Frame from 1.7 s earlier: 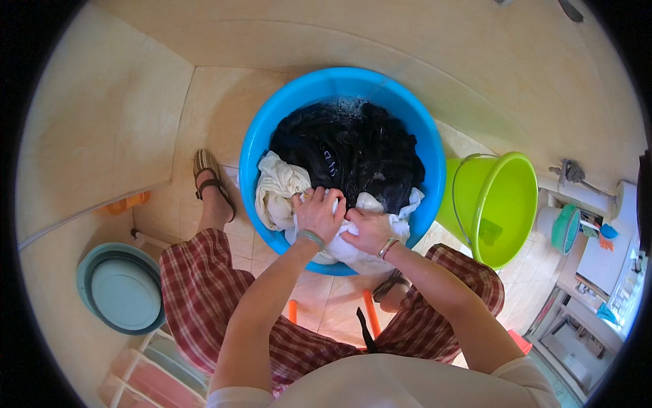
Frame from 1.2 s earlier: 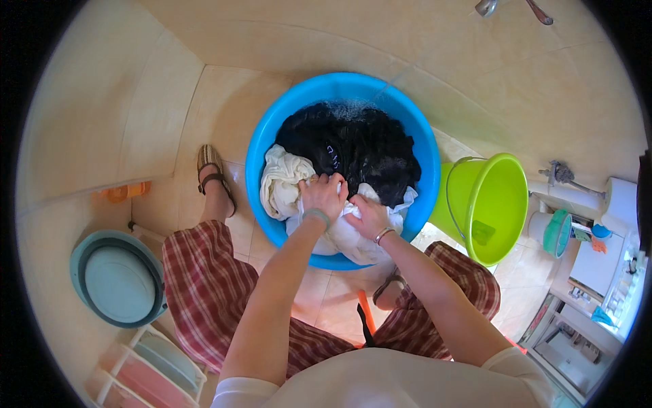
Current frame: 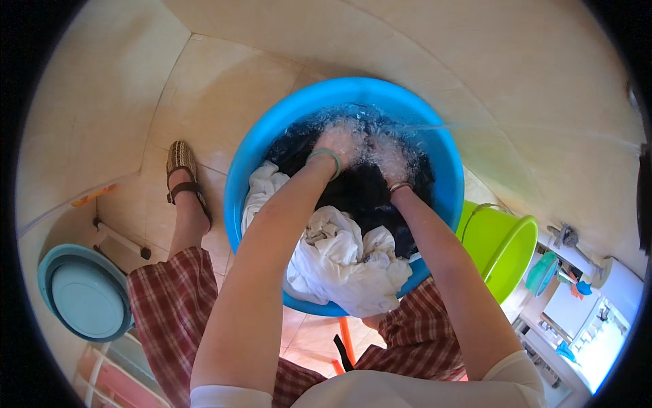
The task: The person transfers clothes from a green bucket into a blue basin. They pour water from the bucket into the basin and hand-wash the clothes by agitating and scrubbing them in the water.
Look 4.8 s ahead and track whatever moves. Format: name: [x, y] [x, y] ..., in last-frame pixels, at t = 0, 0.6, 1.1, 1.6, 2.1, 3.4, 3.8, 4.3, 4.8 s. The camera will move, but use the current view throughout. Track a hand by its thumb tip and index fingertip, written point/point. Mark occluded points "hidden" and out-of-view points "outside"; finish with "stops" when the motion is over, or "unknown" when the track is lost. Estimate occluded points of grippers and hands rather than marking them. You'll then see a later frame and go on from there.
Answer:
bunch of black clothes: [359, 184] [362, 179] [358, 176] [356, 182] [366, 205] [356, 185] [351, 188] [361, 200] [349, 206]
left hand: [358, 146]/[359, 134] [364, 168]/[365, 134] [352, 176]/[354, 152] [366, 140]/[359, 125] [363, 187]/[345, 168] [380, 205]/[377, 177] [343, 179]/[350, 164] [355, 184]/[359, 164] [340, 221]/[348, 190]
right hand: [373, 152]/[375, 141] [374, 138]/[381, 128] [358, 166]/[369, 143] [368, 138]/[376, 135] [374, 181]/[378, 176] [370, 176]/[370, 152] [370, 174]/[376, 177] [365, 188]/[372, 161] [336, 230]/[353, 195]

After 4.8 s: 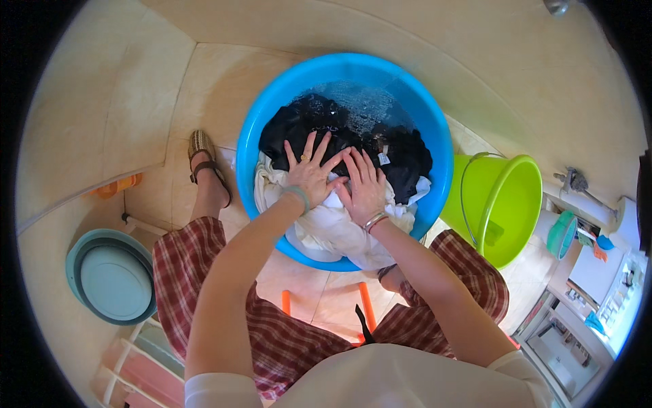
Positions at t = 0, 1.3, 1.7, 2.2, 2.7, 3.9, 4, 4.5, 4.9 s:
white shirt with blue checked trim: [344, 226] [432, 235] [579, 260] [377, 142] [380, 131] [371, 129] [370, 129] stops
left hand: [342, 176]/[345, 148] [489, 311]/[494, 268] unknown
right hand: [337, 182]/[348, 149] [426, 247]/[427, 210] [596, 237]/[610, 192] [393, 145]/[407, 110] [374, 132]/[374, 123] [396, 139]/[401, 118] [390, 137]/[397, 113] [372, 131]/[379, 123] [374, 124]/[374, 114]

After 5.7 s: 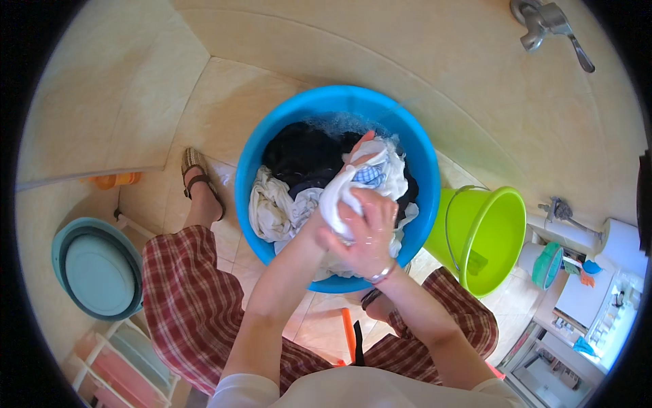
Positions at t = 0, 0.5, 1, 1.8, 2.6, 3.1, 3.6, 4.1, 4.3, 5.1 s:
white shirt with blue checked trim: [362, 182] [355, 177] [362, 146] [362, 144] [367, 180] [369, 170] [355, 143] [359, 144] [352, 141] [364, 180]
left hand: [366, 155]/[371, 133] [349, 153]/[362, 148] [356, 137]/[339, 123] [353, 129]/[345, 131] [363, 138]/[367, 160] [355, 139]/[362, 158] [350, 144]/[342, 126] [354, 133]/[340, 127] [353, 126]/[332, 117] [366, 152]/[360, 169]
right hand: [326, 230]/[337, 209] [350, 176]/[358, 175] [380, 146]/[394, 127] [373, 144]/[376, 146] [335, 201]/[346, 193] [391, 155]/[387, 157] [353, 149]/[373, 149] [360, 152]/[366, 154] [360, 152]/[361, 150] [348, 189]/[354, 188]

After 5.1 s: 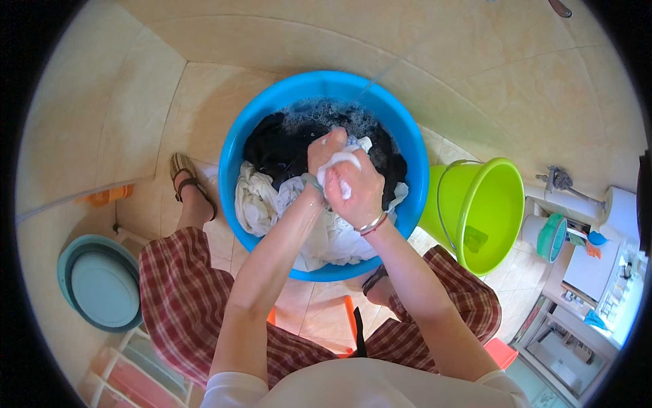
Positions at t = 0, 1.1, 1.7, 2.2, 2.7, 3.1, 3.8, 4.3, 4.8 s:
white shirt with blue checked trim: [345, 163] [343, 130] [338, 123] [354, 160] [347, 171] [341, 137] [342, 136] [336, 146] [352, 166]
left hand: [346, 135]/[342, 152] [330, 133]/[324, 125] [344, 111]/[325, 102] [345, 138]/[361, 123] [340, 136]/[340, 143] [334, 142]/[315, 116] [325, 123]/[318, 119] [332, 118]/[342, 112] [342, 146]/[344, 149]
right hand: [327, 174]/[333, 172] [342, 139]/[354, 133] [326, 152]/[324, 148] [302, 179]/[312, 159] [360, 139]/[361, 140] [365, 134]/[376, 118] [346, 142]/[350, 139] [305, 190]/[305, 185] [337, 170]/[340, 170]

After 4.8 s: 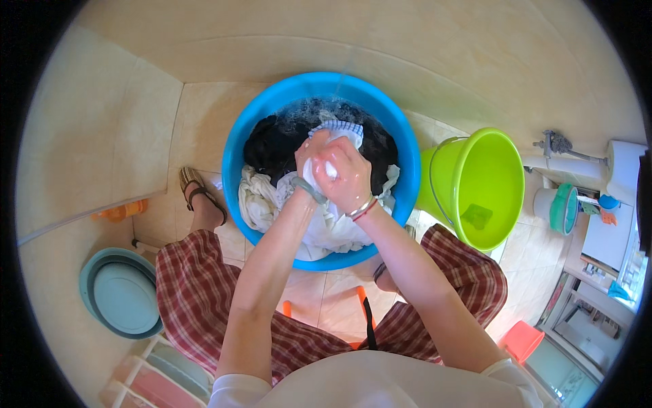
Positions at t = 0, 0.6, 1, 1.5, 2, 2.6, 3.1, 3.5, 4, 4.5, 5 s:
white shirt with blue checked trim: [334, 155] [343, 174] [342, 159] [324, 177] [329, 173] [350, 127] [347, 128] [329, 129] [334, 132] [338, 125] [334, 123]
left hand: [326, 139]/[328, 142] [329, 143]/[332, 140] [292, 167]/[284, 144] [299, 190]/[297, 186] [294, 172]/[283, 160] [267, 107]/[285, 96] [317, 116]/[331, 98] [326, 150]/[332, 128] [326, 142]/[328, 129] [325, 125]/[329, 118] [309, 117]/[310, 113]
right hand: [318, 159]/[321, 158] [349, 159]/[349, 137] [437, 120]/[433, 113] [335, 191]/[336, 162] [371, 167]/[372, 158] [448, 94]/[446, 76] [397, 116]/[391, 100] [340, 153]/[337, 125] [342, 151]/[343, 131] [342, 136]/[344, 125] [360, 112]/[355, 111]

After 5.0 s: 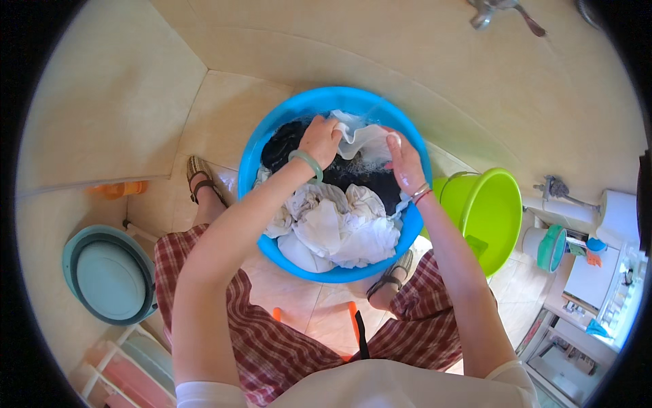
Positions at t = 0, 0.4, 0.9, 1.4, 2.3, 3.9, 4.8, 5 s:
white shirt with blue checked trim: [362, 141] [425, 108] [366, 152] [350, 145] [349, 147] [398, 185] [365, 185] [379, 197]
left hand: [338, 131]/[339, 126] [389, 26]/[407, 35] [343, 169]/[361, 159] [338, 165]/[352, 144] [340, 145]/[335, 140] [353, 177]/[363, 174] [353, 182]/[372, 176] [360, 196]/[382, 190]
right hand: [390, 136]/[382, 133] [531, 108]/[502, 89] [404, 163]/[399, 155] [355, 175]/[355, 146] [358, 160]/[357, 140] [447, 189]/[452, 151] [399, 196]/[363, 190] [404, 183]/[362, 172]

